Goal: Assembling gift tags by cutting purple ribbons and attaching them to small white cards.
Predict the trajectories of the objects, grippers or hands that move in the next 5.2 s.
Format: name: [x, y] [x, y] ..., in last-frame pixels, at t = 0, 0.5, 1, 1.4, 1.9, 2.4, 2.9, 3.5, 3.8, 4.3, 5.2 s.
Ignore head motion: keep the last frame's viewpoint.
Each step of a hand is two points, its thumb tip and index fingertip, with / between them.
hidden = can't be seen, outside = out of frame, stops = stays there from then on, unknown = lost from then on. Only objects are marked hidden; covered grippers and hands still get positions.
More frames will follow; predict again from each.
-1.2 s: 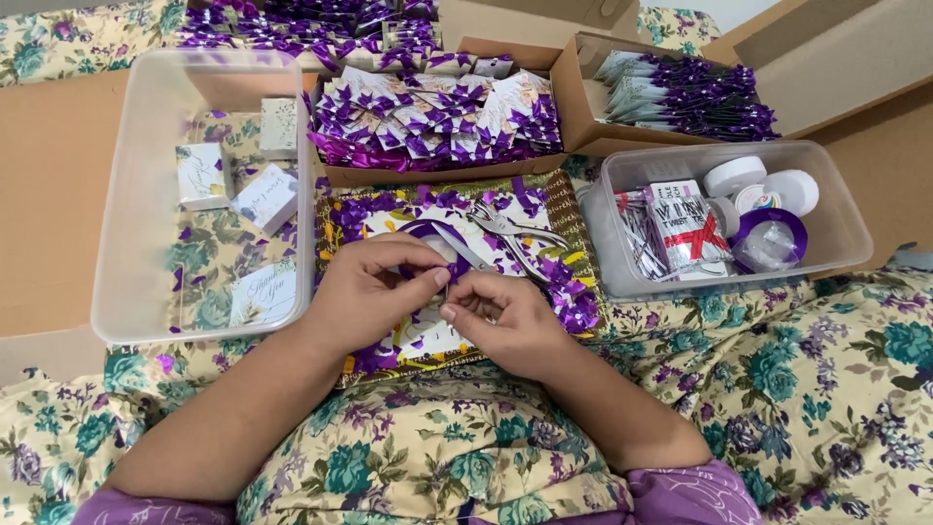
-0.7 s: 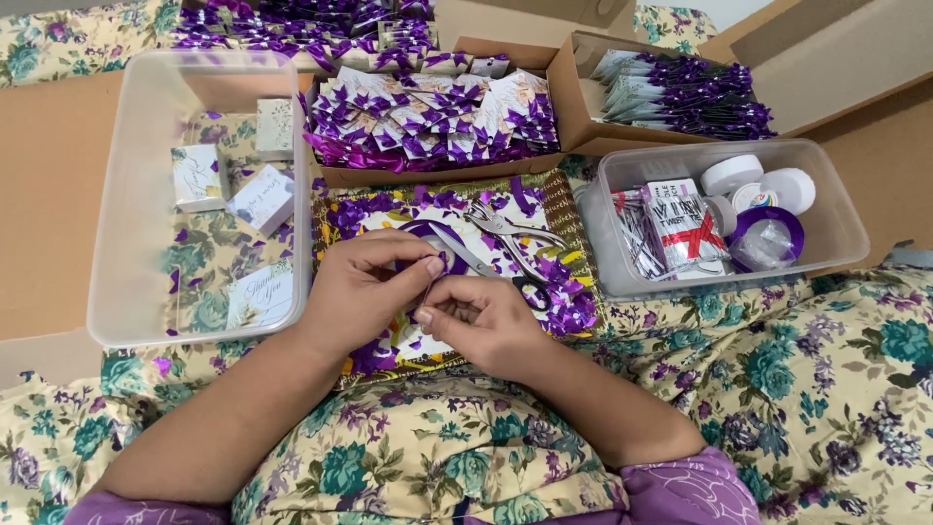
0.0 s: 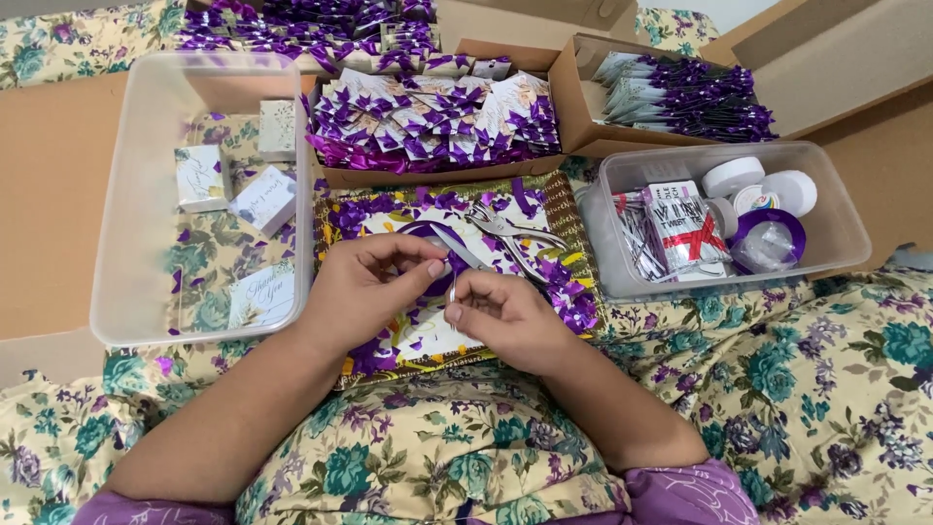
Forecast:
small purple ribbon bow: [448, 268] [457, 273] [454, 270] [454, 272] [453, 271] [456, 268] [456, 268] [464, 293] [472, 299] [466, 288] [449, 278]
silver twist tie: [452, 295] [470, 302] [462, 300] [466, 306] [458, 302] [458, 287] hidden hidden hidden [460, 281] [457, 273]
left hand: [430, 271]/[435, 259] [440, 285]/[442, 274] [442, 291]/[447, 267] [446, 290]/[446, 232] [449, 297]/[452, 266] [442, 284]/[446, 271] [446, 276]/[450, 268] [445, 299]/[454, 295] [448, 307]/[457, 304] [451, 287]/[453, 282] [439, 285]/[439, 273]
right hand: [457, 313]/[456, 319] [470, 271]/[460, 278] [471, 272]/[455, 283] [465, 275]/[455, 289] [466, 274]/[456, 286] [472, 277]/[458, 279] [465, 280]/[455, 284] [471, 284]/[469, 281] [469, 281]/[474, 282] [473, 279]/[454, 270] [455, 288]/[450, 296]

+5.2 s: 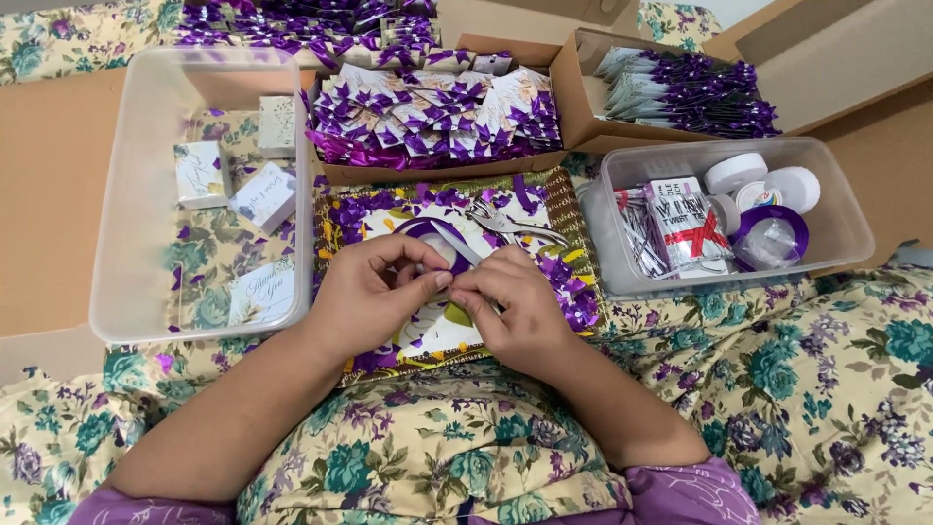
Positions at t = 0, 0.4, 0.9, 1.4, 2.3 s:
small purple ribbon bow: [449, 277] [442, 264] [447, 270] [476, 298] [453, 284]
left hand: [439, 284]/[439, 271] [431, 257]/[442, 247] [436, 267]/[442, 270] [456, 300]/[463, 299] [444, 285]/[450, 281]
right hand: [455, 287]/[450, 295] [467, 282]/[461, 291] [474, 280]/[455, 280] [476, 274]/[464, 267] [458, 301]/[462, 320]

